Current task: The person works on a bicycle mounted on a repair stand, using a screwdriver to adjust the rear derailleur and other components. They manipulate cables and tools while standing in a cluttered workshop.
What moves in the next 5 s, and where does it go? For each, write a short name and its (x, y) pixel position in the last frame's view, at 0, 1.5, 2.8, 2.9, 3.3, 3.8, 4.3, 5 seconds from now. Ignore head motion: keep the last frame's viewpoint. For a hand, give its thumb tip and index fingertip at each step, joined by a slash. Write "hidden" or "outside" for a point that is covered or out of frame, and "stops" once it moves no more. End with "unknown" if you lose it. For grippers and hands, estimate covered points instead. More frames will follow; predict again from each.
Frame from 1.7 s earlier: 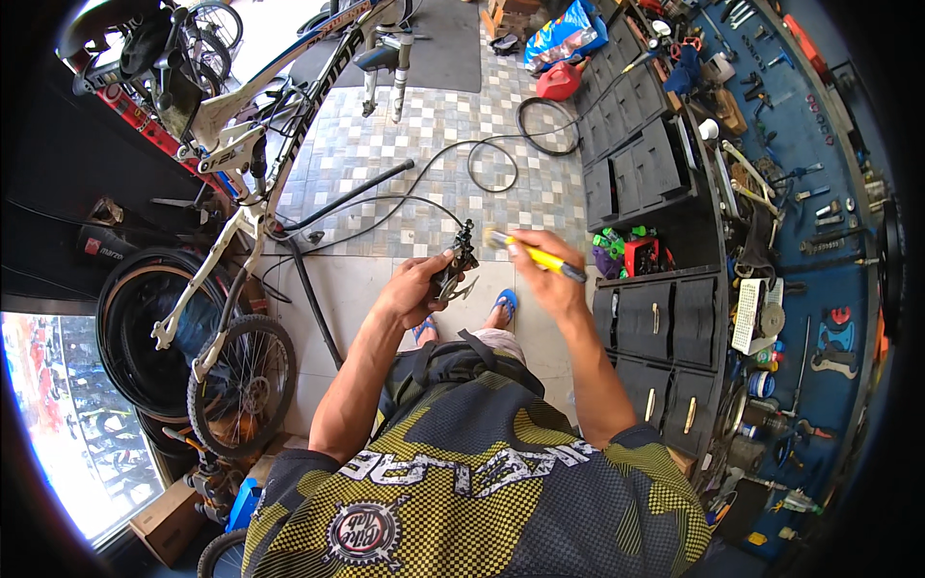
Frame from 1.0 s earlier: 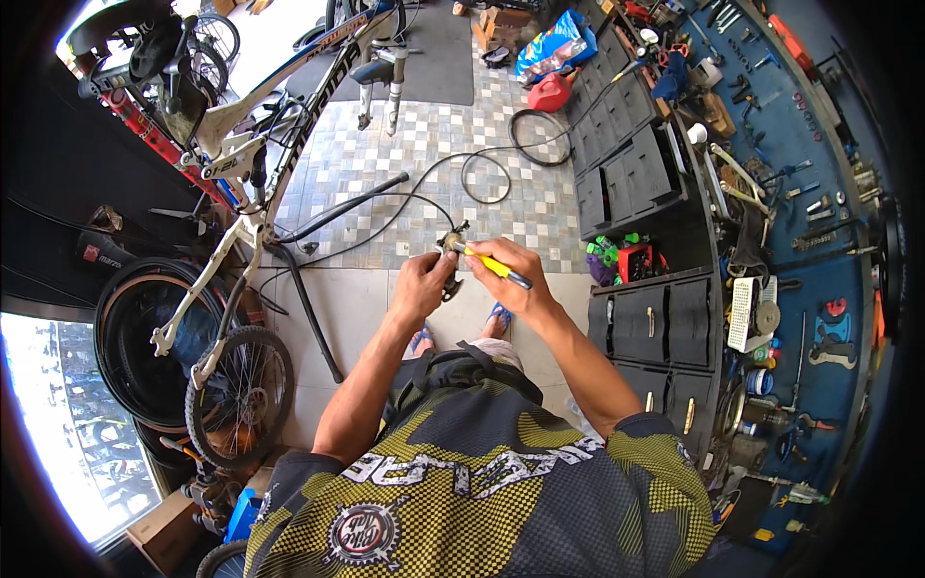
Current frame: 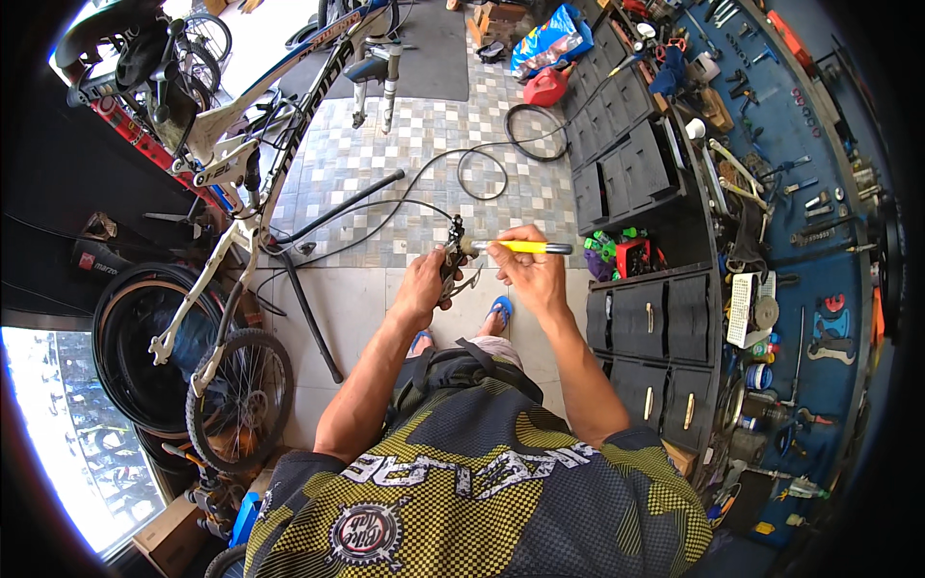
black and silver rear derailleur: (455, 257) (461, 278) (459, 273) (457, 278) (449, 283) (449, 260) (430, 249) (439, 231)
yellow-handled paintbrush: (517, 247) (516, 270) (490, 272) (479, 293) (491, 273) (515, 260) (526, 247) (474, 263)
left hand: (439, 244)/(463, 262) (447, 261)/(465, 281) (453, 269)/(457, 292) (453, 270)/(454, 292) (441, 269)/(455, 288) (437, 253)/(449, 277) (411, 243)/(436, 249) (427, 232)/(441, 231)
right hand: (489, 251)/(498, 245) (490, 275)/(497, 265) (472, 274)/(480, 267) (467, 288)/(473, 274) (483, 267)/(490, 258) (494, 257)/(496, 260) (499, 237)/(505, 252) (451, 248)/(468, 254)

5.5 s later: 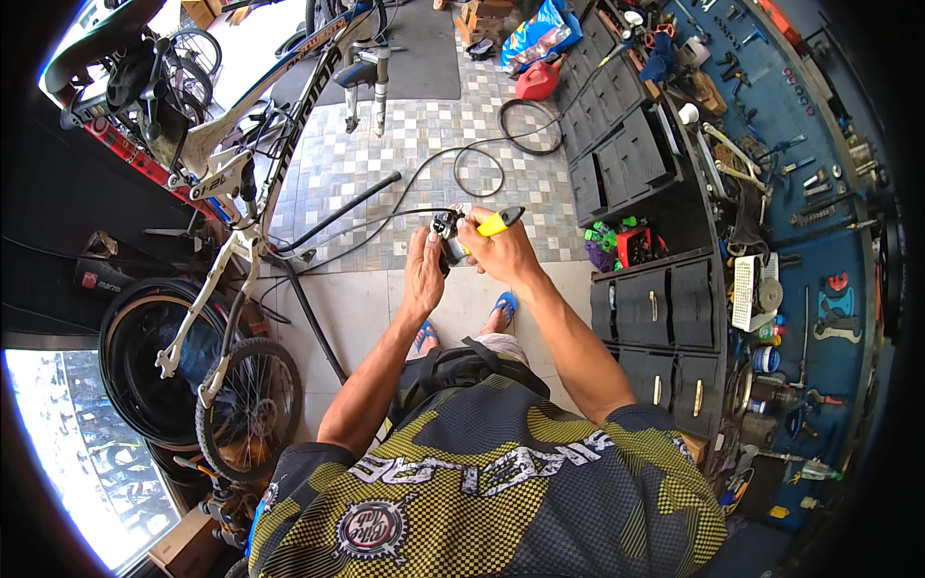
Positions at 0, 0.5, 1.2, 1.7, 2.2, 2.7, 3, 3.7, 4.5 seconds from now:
black and silver rear derailleur: (445, 234) (426, 226) (437, 223) (447, 253) (424, 250) (423, 244) (418, 247) (422, 264) (406, 246)
yellow-handled paintbrush: (487, 228) (526, 227) (482, 249) (504, 228) (515, 244) (495, 250) (509, 246) (456, 268) (524, 230)
left hand: (431, 234)/(442, 241) (402, 225)/(429, 217) (417, 223)/(438, 216) (430, 253)/(452, 254) (397, 231)/(425, 229) (375, 216)/(427, 229) (373, 213)/(421, 228) (411, 243)/(438, 249) (372, 217)/(408, 226)
right hand: (456, 226)/(466, 240) (504, 223)/(494, 220) (445, 241)/(459, 242) (467, 215)/(482, 223) (478, 242)/(485, 237) (467, 258)/(465, 230) (472, 251)/(474, 239) (437, 258)/(451, 256) (494, 219)/(505, 231)

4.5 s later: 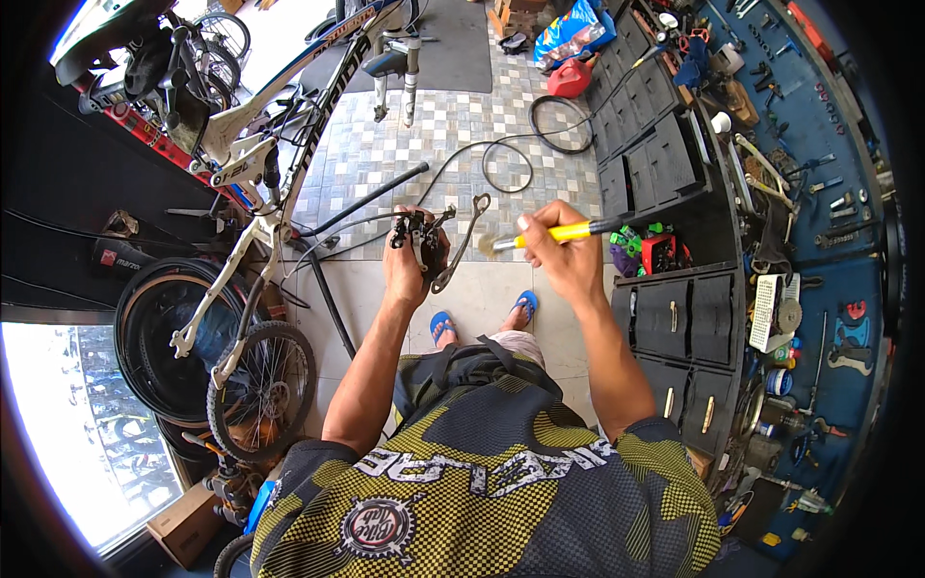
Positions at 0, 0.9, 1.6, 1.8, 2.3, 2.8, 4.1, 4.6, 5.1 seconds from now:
black and silver rear derailleur: (428, 243) (441, 230) (446, 238) (439, 245) (426, 235) (428, 234) (420, 219) stops
yellow-handled paintbrush: (549, 236) (496, 277) (500, 274) (538, 244) (552, 263) (498, 241) (542, 261) (480, 262) (491, 267)
left hand: (395, 212)/(432, 223) (413, 207)/(442, 216) (419, 214)/(444, 223) (405, 211)/(436, 226) (376, 202)/(423, 218) (383, 198)/(428, 216) (391, 186)/(407, 206) (376, 187)/(414, 198) (392, 185)/(426, 199)
right hand: (520, 223)/(530, 236) (460, 262)/(482, 266) (470, 261)/(492, 266) (504, 232)/(523, 242) (532, 256)/(528, 254) (469, 228)/(481, 245) (525, 254)/(514, 245) (452, 245)/(470, 241) (461, 250)/(481, 249)

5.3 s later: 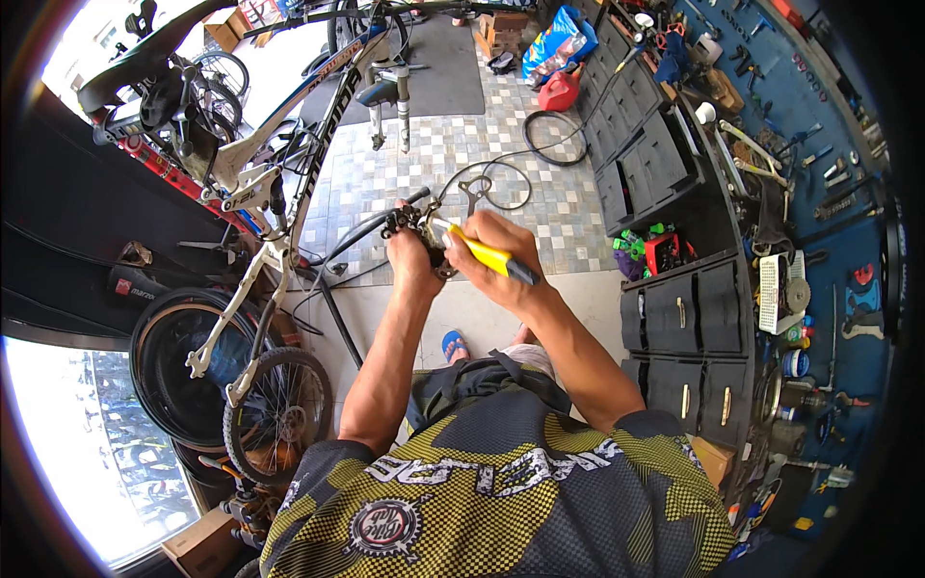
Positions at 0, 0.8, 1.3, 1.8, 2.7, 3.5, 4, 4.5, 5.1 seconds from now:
black and silver rear derailleur: (421, 231) (426, 248) (404, 255) (402, 253) (438, 253) (452, 249) (425, 230) (418, 243) (430, 245)
yellow-handled paintbrush: (484, 253) (562, 225) (548, 244) (464, 292) (505, 262) (516, 246) (536, 232) (503, 262) (493, 294)
left hand: (392, 201)/(425, 215) (411, 216)/(421, 238) (408, 216)/(419, 245) (404, 210)/(417, 252) (433, 226)/(447, 236) (431, 219)/(451, 227) (423, 209)/(433, 221) (425, 210)/(439, 221) (429, 221)/(437, 232)
right hand: (452, 247)/(474, 248) (563, 209)/(549, 196) (519, 243)/(515, 244) (433, 293)/(445, 281) (463, 259)/(474, 263) (472, 249)/(482, 255) (515, 239)/(505, 218) (468, 276)/(483, 264) (475, 286)/(465, 274)

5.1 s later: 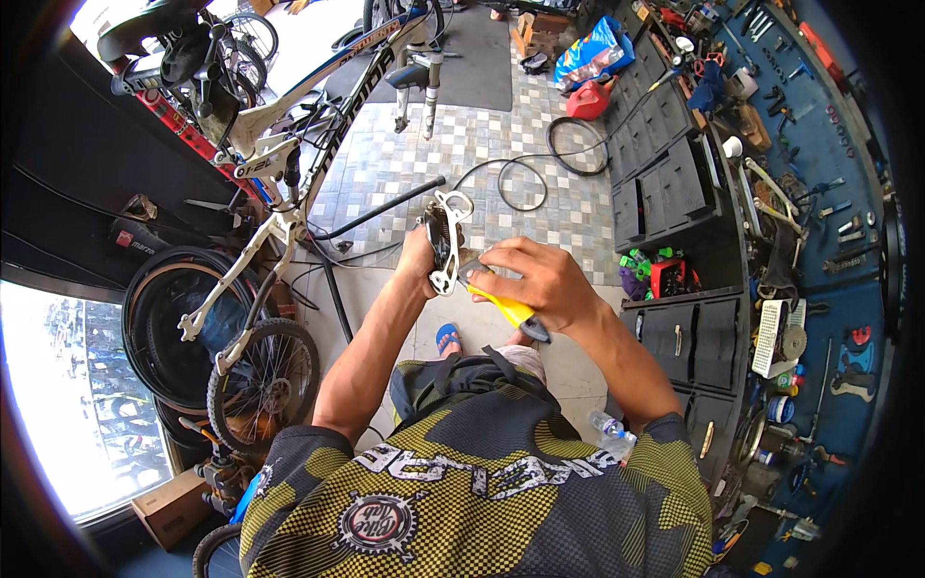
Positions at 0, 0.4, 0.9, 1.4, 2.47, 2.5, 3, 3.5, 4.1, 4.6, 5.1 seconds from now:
black and silver rear derailleur: (444, 240) (433, 243) (419, 260) (441, 281) (432, 296) (431, 296) (421, 295) (438, 259) (403, 257) (376, 280) (397, 283)
yellow-handled paintbrush: (503, 302) (489, 300) (554, 233) (493, 227) (484, 266) (481, 269) (453, 261) (477, 250) (510, 227) (460, 259) (474, 256)
left hand: (446, 216)/(452, 228) (439, 217)/(446, 237) (436, 215)/(443, 247) (435, 227)/(449, 242) (461, 271)/(451, 295) (460, 272)/(452, 296) (440, 272)/(451, 295) (418, 230)/(435, 246) (383, 226)/(405, 242) (333, 270)/(374, 260) (354, 272)/(390, 265)
right hand: (486, 291)/(478, 278) (488, 280)/(478, 274) (514, 240)/(520, 211) (462, 243)/(469, 236) (476, 281)/(456, 255) (473, 283)/(452, 256) (448, 288)/(444, 273) (464, 262)/(459, 246) (493, 238)/(484, 233) (437, 263)/(434, 262) (450, 259)/(446, 258)

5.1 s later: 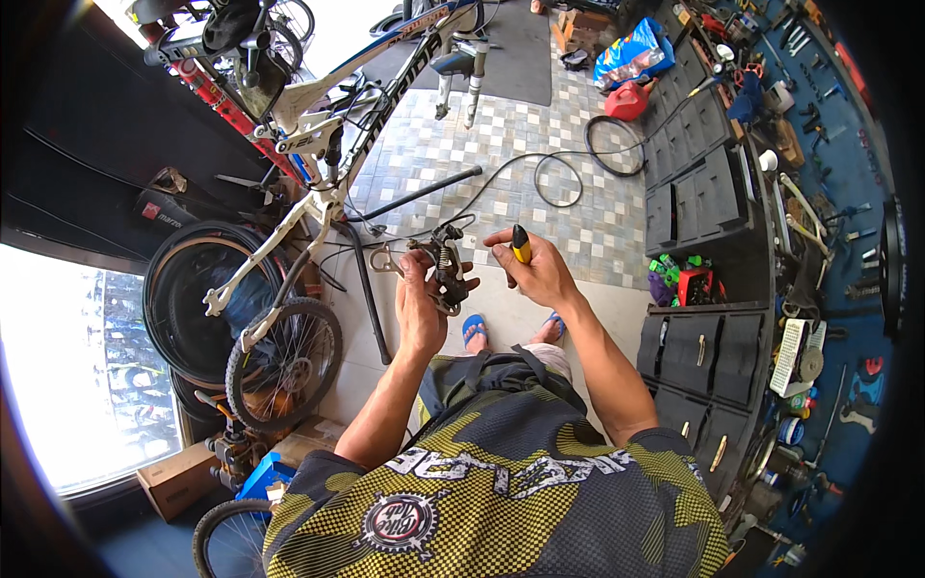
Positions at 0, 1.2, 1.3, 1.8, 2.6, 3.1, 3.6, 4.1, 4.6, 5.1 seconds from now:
black and silver rear derailleur: (441, 270) (486, 232) (493, 234) (502, 241) (474, 250) (470, 237) (473, 242) (465, 227) (480, 215) (481, 211)
yellow-handled paintbrush: (520, 249) (760, 483) (755, 493) (743, 490) (756, 499) (708, 258) (535, 227) (537, 231) (533, 230) (516, 255)
left hand: (399, 256)/(434, 252) (481, 221)/(503, 195) (492, 219)/(517, 203) (523, 203)/(501, 205) (474, 223)/(469, 238) (446, 227)/(449, 221) (465, 229)/(461, 232) (447, 207)/(451, 222) (477, 200)/(462, 210) (482, 196)/(468, 216)
right hand: (496, 249)/(491, 248) (768, 471)/(760, 473) (762, 481)/(751, 488) (748, 481)/(736, 494) (767, 492)/(760, 491) (710, 251)/(700, 251) (514, 228)/(516, 231) (515, 225)/(526, 228) (528, 231)/(529, 222) (512, 238)/(510, 227)

